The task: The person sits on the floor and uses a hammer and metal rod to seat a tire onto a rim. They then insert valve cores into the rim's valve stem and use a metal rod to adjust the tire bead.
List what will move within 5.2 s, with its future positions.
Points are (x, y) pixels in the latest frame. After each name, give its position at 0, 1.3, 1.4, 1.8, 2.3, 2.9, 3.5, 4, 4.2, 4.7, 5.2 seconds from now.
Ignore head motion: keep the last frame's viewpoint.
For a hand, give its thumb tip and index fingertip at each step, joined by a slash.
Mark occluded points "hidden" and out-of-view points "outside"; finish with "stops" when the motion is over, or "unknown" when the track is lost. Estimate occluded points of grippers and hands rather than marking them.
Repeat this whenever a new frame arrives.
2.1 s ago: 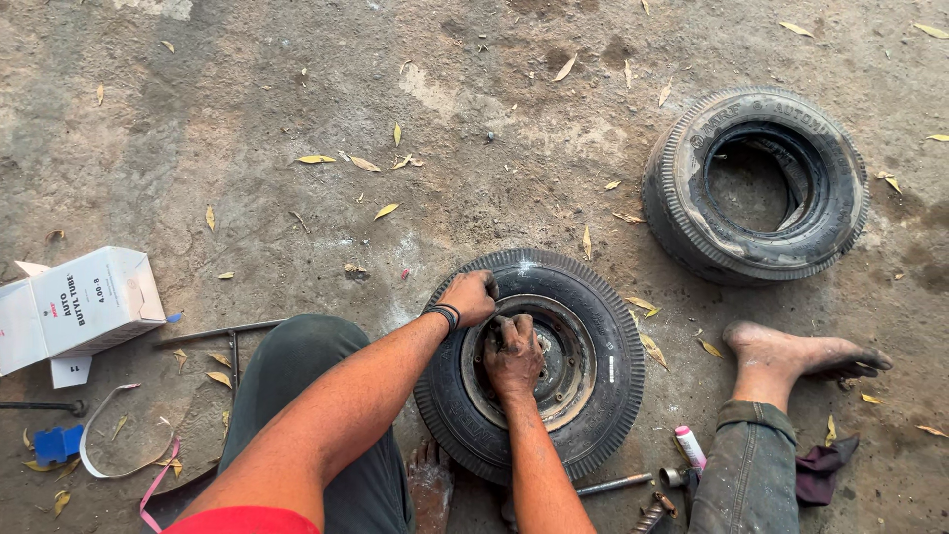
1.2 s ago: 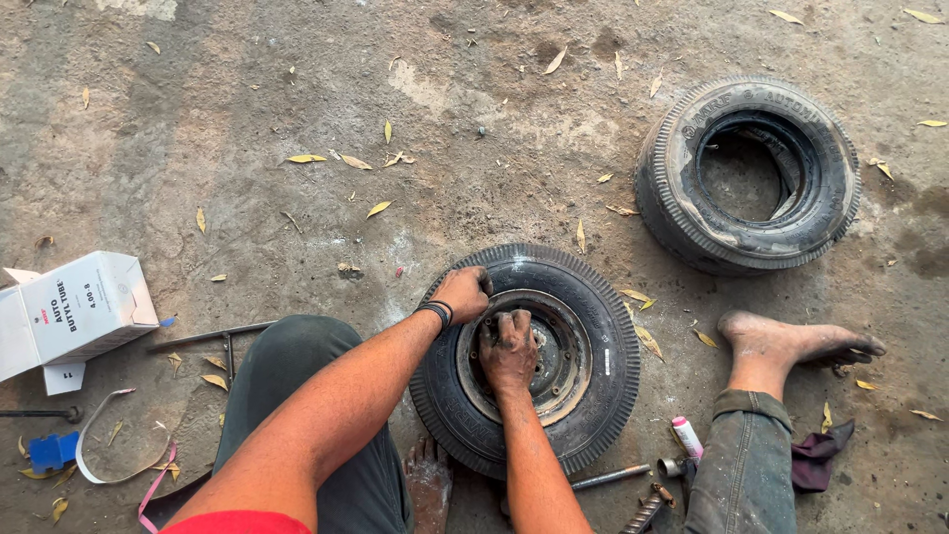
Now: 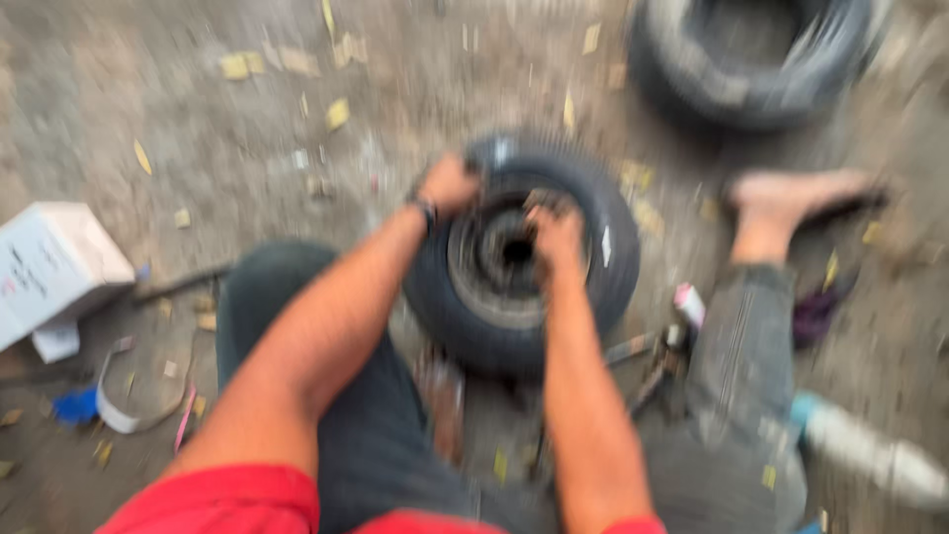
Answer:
left hand: (479, 179)/(477, 187) (484, 202)/(492, 204) (482, 203)/(490, 204) (483, 203)/(490, 204) (479, 208)/(486, 206) (475, 188)/(481, 202) stops
right hand: (531, 216)/(530, 207) (503, 214)/(518, 215) (503, 215)/(518, 214) (511, 211)/(524, 208) (505, 213)/(519, 210) (514, 210)/(522, 208) (505, 212)/(521, 211) stops

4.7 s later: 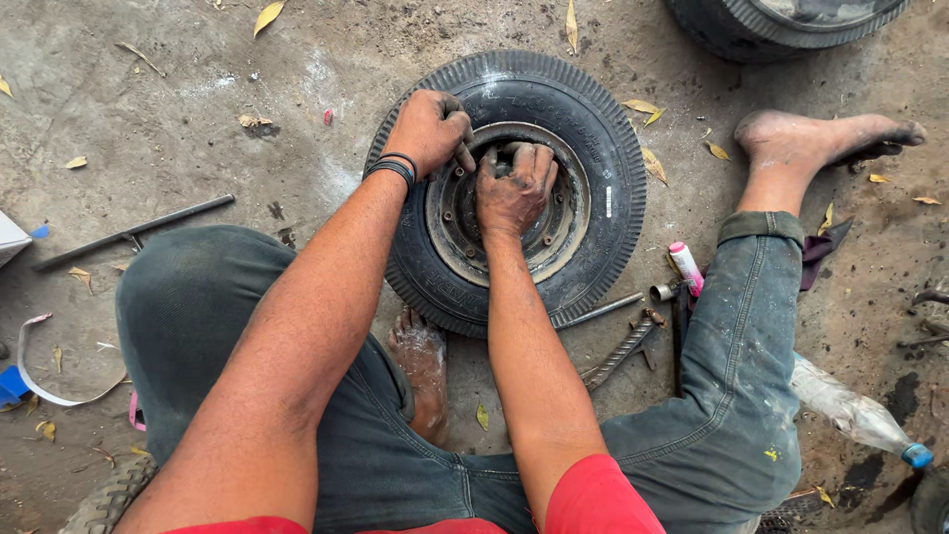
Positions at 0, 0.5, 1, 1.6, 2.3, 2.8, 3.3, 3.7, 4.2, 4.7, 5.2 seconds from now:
left hand: (461, 120)/(466, 138) (461, 121)/(465, 138) (461, 120)/(466, 138) (460, 107)/(462, 129) (581, 236)/(596, 238) (514, 157)/(517, 153) (525, 146)/(517, 141) (527, 162)/(513, 150) stops
right hand: (490, 155)/(509, 154) (489, 155)/(511, 153) (491, 156)/(511, 152) (509, 156)/(522, 159) (625, 211)/(580, 222) (703, 228)/(701, 216) (724, 234)/(717, 226) (727, 236)/(718, 229) (712, 234)/(708, 227) (697, 246)/(701, 218) (705, 229)/(703, 222)

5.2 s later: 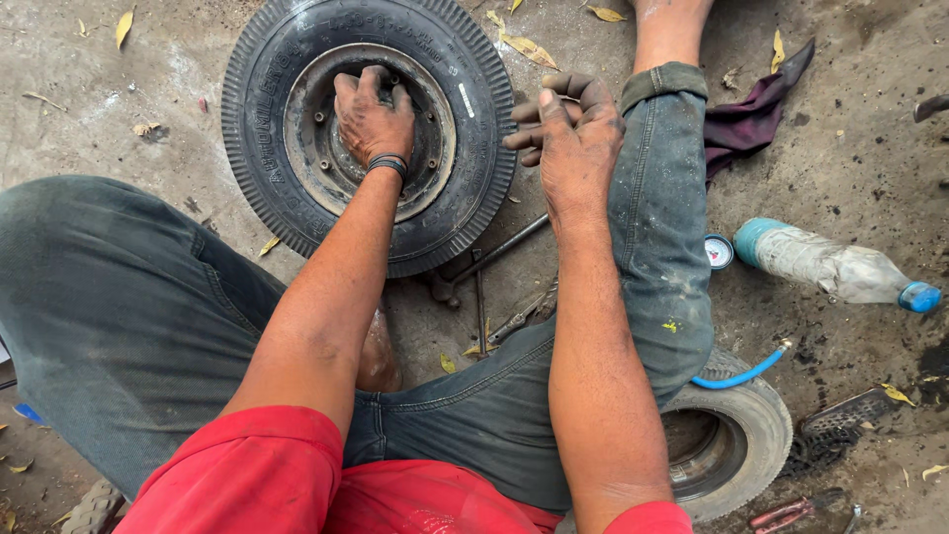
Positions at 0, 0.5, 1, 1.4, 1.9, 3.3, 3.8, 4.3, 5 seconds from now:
left hand: (402, 91)/(382, 76) (401, 90)/(381, 79) (503, 132)/(506, 92) (424, 110)/(416, 91) (429, 123)/(424, 106) (432, 128)/(416, 102) (415, 132)/(407, 101) (413, 126)/(401, 104) (396, 129)/(397, 105)
right hand: (547, 90)/(548, 85) (540, 93)/(548, 80) (518, 106)/(537, 99) (522, 102)/(528, 98) (509, 102)/(511, 98) (508, 103)/(513, 101) (489, 110)/(500, 103) (755, 185)/(781, 171) (511, 355)/(521, 360)

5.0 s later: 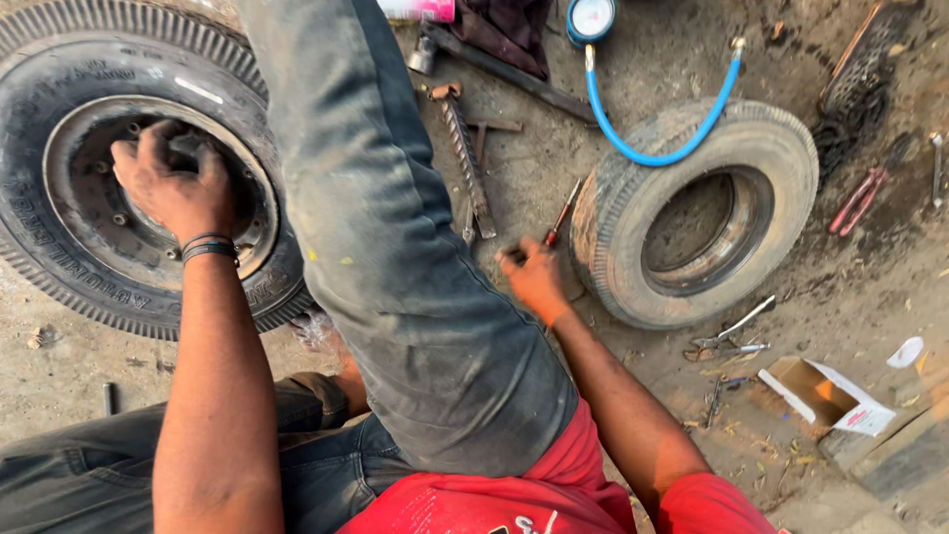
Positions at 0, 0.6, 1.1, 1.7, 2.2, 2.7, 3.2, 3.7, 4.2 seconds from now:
metal T-handle socket wrench: hidden hidden (130, 448) (135, 441) outside outside outside outside outside
left hand: (208, 154)/(183, 132) (160, 215)/(132, 184) unknown
right hand: (500, 255)/(513, 251) (451, 184)/(465, 166) outside (591, 94)/(567, 81) (519, 238)/(528, 208) (457, 296)/(462, 287) (428, 252)/(442, 249) (369, 302)/(383, 302) (401, 244)/(414, 246)

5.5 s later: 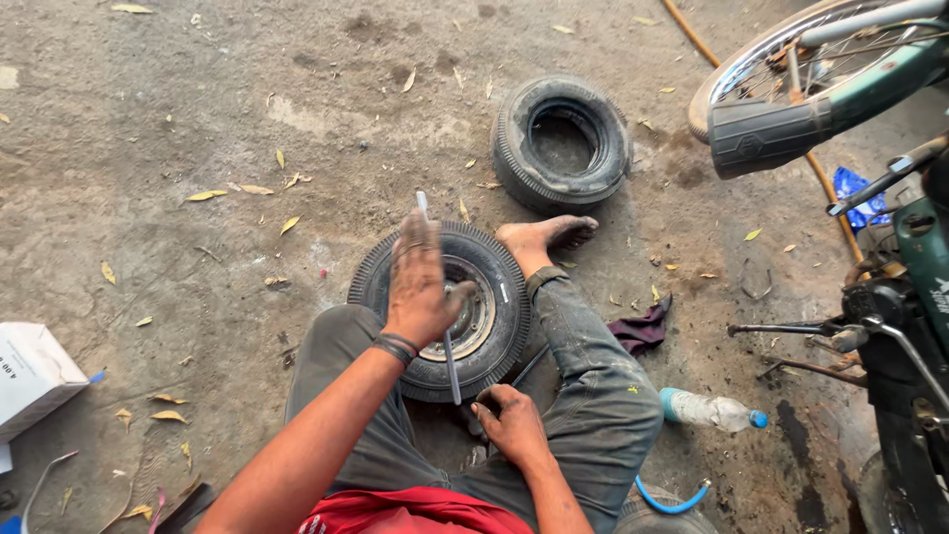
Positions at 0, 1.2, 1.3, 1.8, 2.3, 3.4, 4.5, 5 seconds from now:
metal T-handle socket wrench: (439, 297) (424, 292) (421, 290) (403, 269) (408, 271) (440, 291) (545, 313) (511, 315)
left hand: (465, 283)/(437, 231) (453, 279)/(430, 260) (436, 264)/(403, 226) (450, 271)/(443, 254) (451, 271)/(422, 218) (451, 244)/(444, 209) (369, 295)/(362, 287) (539, 292)/(549, 281)
right hand: (476, 408)/(482, 402) (474, 414)/(481, 405) (474, 415)/(481, 406) (475, 412)/(483, 402) (483, 402)/(489, 395) (459, 331)/(463, 344) (548, 359)/(536, 371) (505, 371)/(501, 364)

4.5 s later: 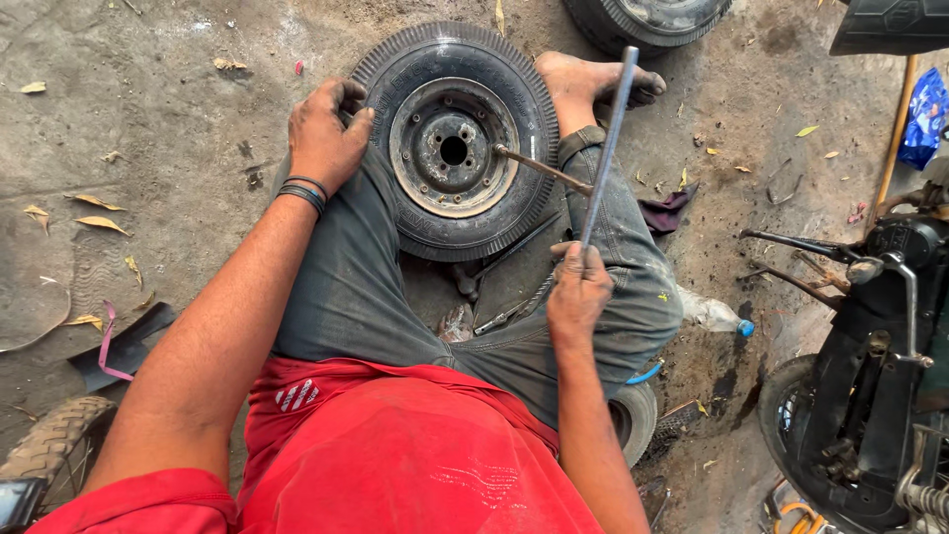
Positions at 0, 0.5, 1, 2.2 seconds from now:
metal T-handle socket wrench: (590, 187) (548, 179) (573, 141) (567, 139)
left hand: (366, 113)/(357, 99) (591, 158)/(606, 146) (595, 145)/(606, 144) (606, 144)/(606, 138)
right hand: (580, 242)/(560, 251) (521, 242)/(515, 232) (484, 256)/(486, 257) (479, 260)/(482, 258)

